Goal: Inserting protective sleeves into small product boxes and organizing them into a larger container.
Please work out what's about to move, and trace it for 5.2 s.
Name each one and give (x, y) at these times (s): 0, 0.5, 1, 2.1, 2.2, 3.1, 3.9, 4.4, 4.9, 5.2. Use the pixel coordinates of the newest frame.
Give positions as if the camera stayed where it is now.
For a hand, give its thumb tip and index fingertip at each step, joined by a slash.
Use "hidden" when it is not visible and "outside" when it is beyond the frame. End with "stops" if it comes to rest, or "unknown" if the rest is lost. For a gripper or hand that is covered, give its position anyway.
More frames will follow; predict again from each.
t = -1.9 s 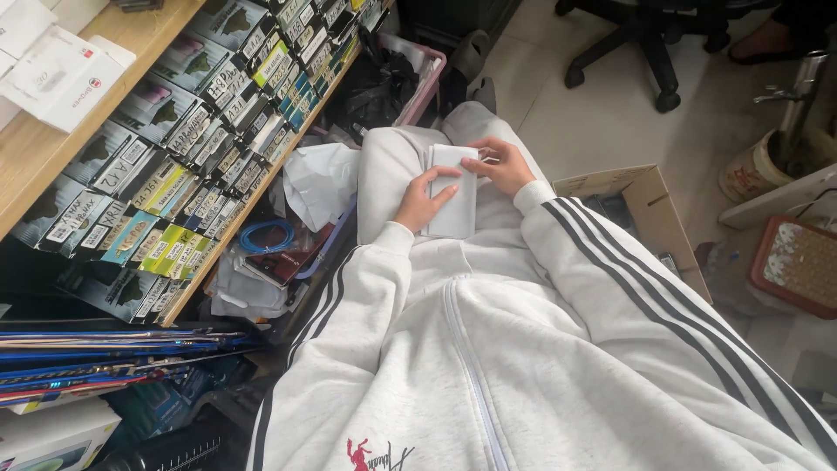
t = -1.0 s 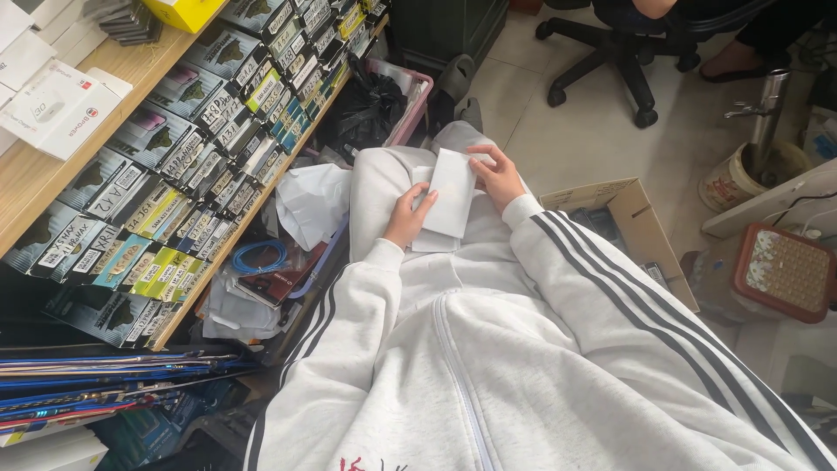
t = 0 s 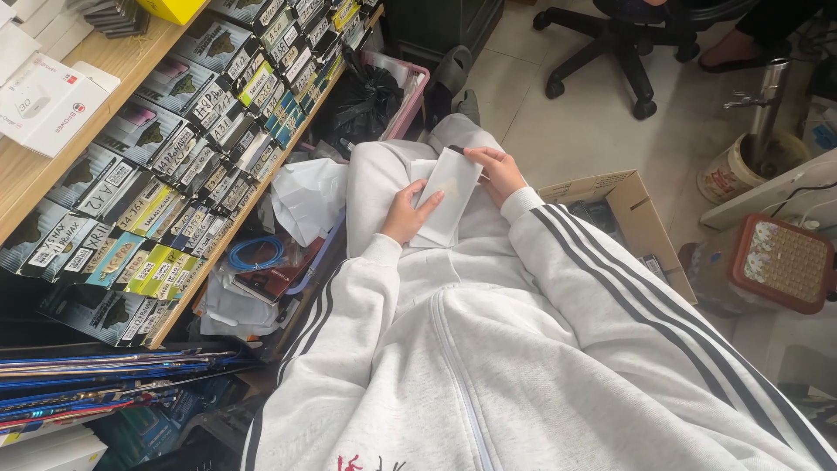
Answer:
white protective sleeve: (446, 195) (444, 194) (441, 191) (432, 200) (432, 201) (421, 200) (427, 204) stops
black screen protector with gold logo: (456, 149) (467, 140) (481, 135) (451, 154) (451, 155) (433, 145) (445, 153) (451, 157) stops
left hand: (440, 194)/(434, 193) (435, 189)/(431, 189) (430, 186)/(428, 187) (429, 175)/(431, 188) (430, 175)/(432, 190) (414, 171)/(419, 173) (422, 173)/(426, 187) stops
right hand: (465, 151)/(463, 153) (468, 139)/(465, 142) (483, 136)/(483, 144) (458, 153)/(474, 132) (460, 156)/(488, 123) (435, 188)/(420, 184) (441, 177)/(433, 149) (458, 151)/(461, 124) (439, 191)/(428, 154) (441, 185)/(426, 158)

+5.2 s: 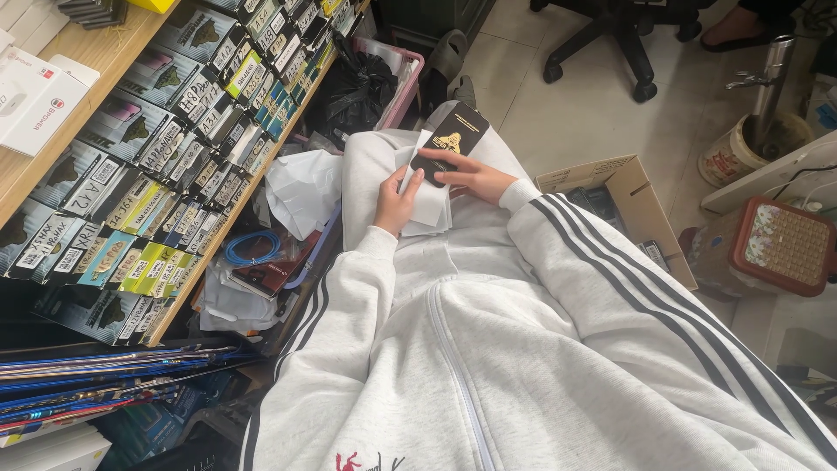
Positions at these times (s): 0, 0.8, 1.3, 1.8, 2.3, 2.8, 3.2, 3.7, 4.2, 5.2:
black screen protector with gold logo: (449, 144) (430, 134) (437, 140) (425, 132) (442, 143) (437, 142) (443, 144) (437, 139) (446, 145) (444, 144)
right hand: (434, 174)/(419, 147) (428, 182)/(413, 165) (456, 137)/(469, 105) (431, 181)/(413, 172) (456, 136)/(469, 105) (430, 184)/(414, 159) (456, 140)/(472, 104) (430, 180)/(412, 162) (450, 146)/(464, 107) (435, 168)/(429, 133)

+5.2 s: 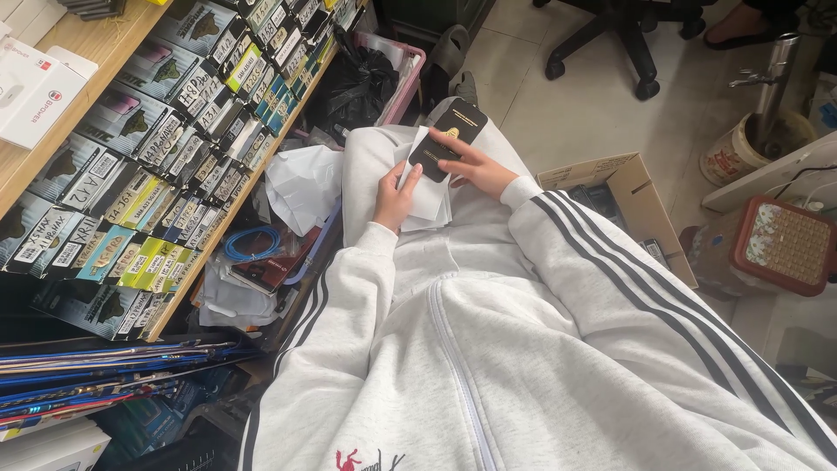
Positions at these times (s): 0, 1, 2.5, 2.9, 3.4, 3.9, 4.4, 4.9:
right hand: (438, 164)/(432, 128) (433, 176)/(414, 163) (455, 136)/(468, 102) (435, 173)/(424, 139) (451, 140)/(461, 103) (434, 182)/(417, 158) (451, 145)/(457, 110) (442, 158)/(430, 140)

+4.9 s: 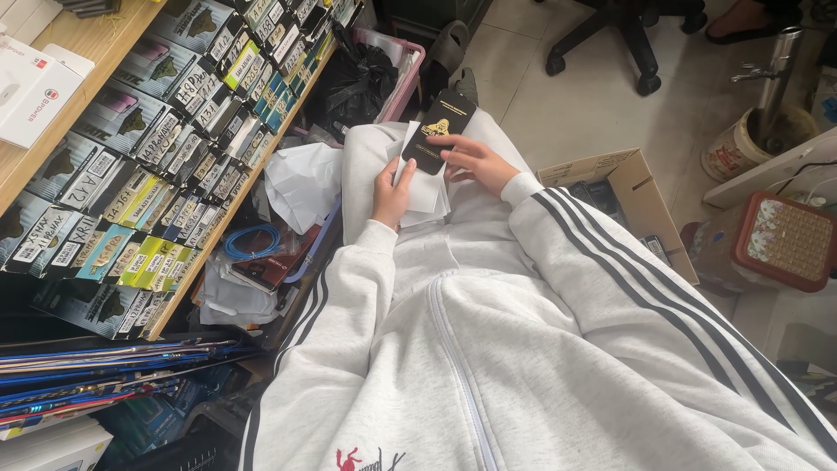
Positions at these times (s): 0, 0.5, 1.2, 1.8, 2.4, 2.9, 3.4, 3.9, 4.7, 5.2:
white protective sleeve: (422, 187) (423, 186) (419, 185) (421, 188) (425, 189) (437, 210) (434, 198) (435, 197) (438, 186) (436, 187)
black screen protector with gold logo: (438, 131) (437, 132) (431, 127) (437, 131) (443, 132) (438, 149) (468, 111) (455, 115) (461, 123) (456, 125)
stack of white sleeves: (425, 217) (424, 217) (423, 215) (425, 217) (425, 220) (409, 187) (410, 153) stops
left hand: (415, 156)/(421, 162) (414, 156)/(420, 163) (412, 152)/(418, 161) (409, 159)/(416, 166) (417, 157)/(422, 165) (418, 155)/(432, 157) (429, 162)/(433, 169) (427, 162)/(433, 171) (430, 171)/(432, 175) (429, 172)/(429, 175)
right hand: (441, 154)/(430, 136) (448, 145)/(451, 109) (441, 156)/(428, 150) (429, 175)/(412, 160) (455, 133)/(454, 134) (443, 150)/(439, 148) (480, 118)/(482, 112) (467, 123)/(468, 116) (467, 135)/(477, 106) (470, 132)/(477, 101)

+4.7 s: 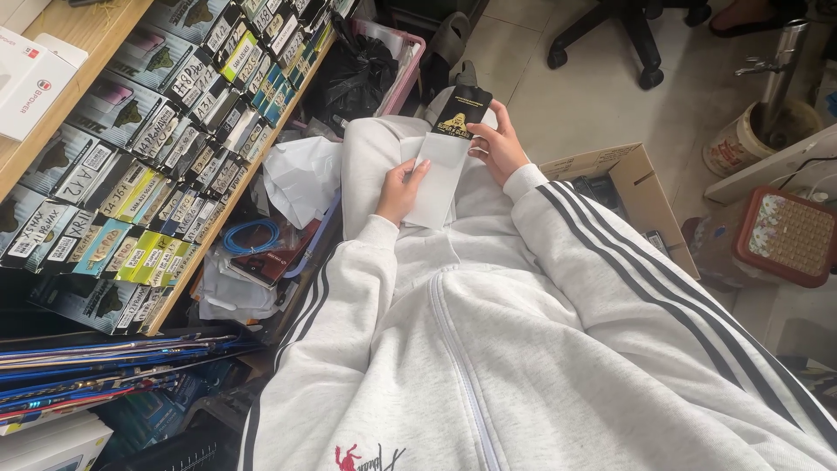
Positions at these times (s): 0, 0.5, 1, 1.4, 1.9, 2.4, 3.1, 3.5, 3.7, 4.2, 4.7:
white protective sleeve: (437, 181) (435, 181) (431, 179) (467, 139) (624, 175) (621, 257) hidden hidden hidden hidden hidden
stack of white sleeves: (411, 149) (410, 149) (406, 148) (429, 189) (427, 183) (429, 183) (427, 180) (426, 182) (429, 181) (429, 211) (422, 216)
left hand: (429, 166)/(432, 169) (428, 167)/(428, 170) (422, 164)/(426, 168) (408, 154)/(434, 164) (421, 162)/(438, 167) (423, 163)/(439, 165) (421, 171)/(438, 162) (419, 173)/(435, 161) (426, 172)/(437, 158) (424, 160)/(417, 140) (429, 160)/(421, 156)
right hand: (467, 128)/(477, 99) (469, 126)/(477, 94) (450, 140)/(447, 133) (487, 110)/(492, 102) (655, 160)/(657, 165) (644, 256)/(650, 251) (525, 119)/(525, 106) (436, 154)/(448, 139) (445, 145)/(452, 134) (451, 144)/(452, 129) (454, 127)/(450, 127)

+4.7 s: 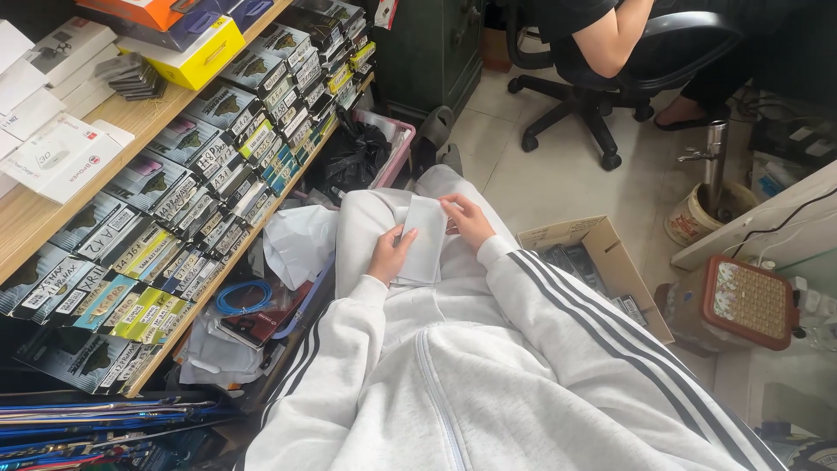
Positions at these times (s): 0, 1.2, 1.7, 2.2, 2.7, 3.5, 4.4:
stack of white sleeves: (412, 279) (411, 217) (409, 216) (416, 276) stops
white protective sleeve: (422, 239) (427, 245) (426, 244) (419, 239) (419, 253) stops
black screen protector with gold logo: hidden (452, 194) (457, 191) (474, 183) (438, 205) (420, 198) (432, 202)
left hand: (419, 228)/(412, 224) (428, 234)/(427, 235) (426, 233)/(428, 234) (415, 225)/(418, 226) (420, 225)/(423, 231) (403, 221)/(410, 229) (412, 223)/(415, 234)
right hand: (441, 200)/(437, 200) (462, 187)/(454, 194) (467, 183)/(459, 190) (487, 180)/(481, 187) (444, 195)/(445, 200) (418, 240)/(404, 232) (419, 234)/(407, 211)

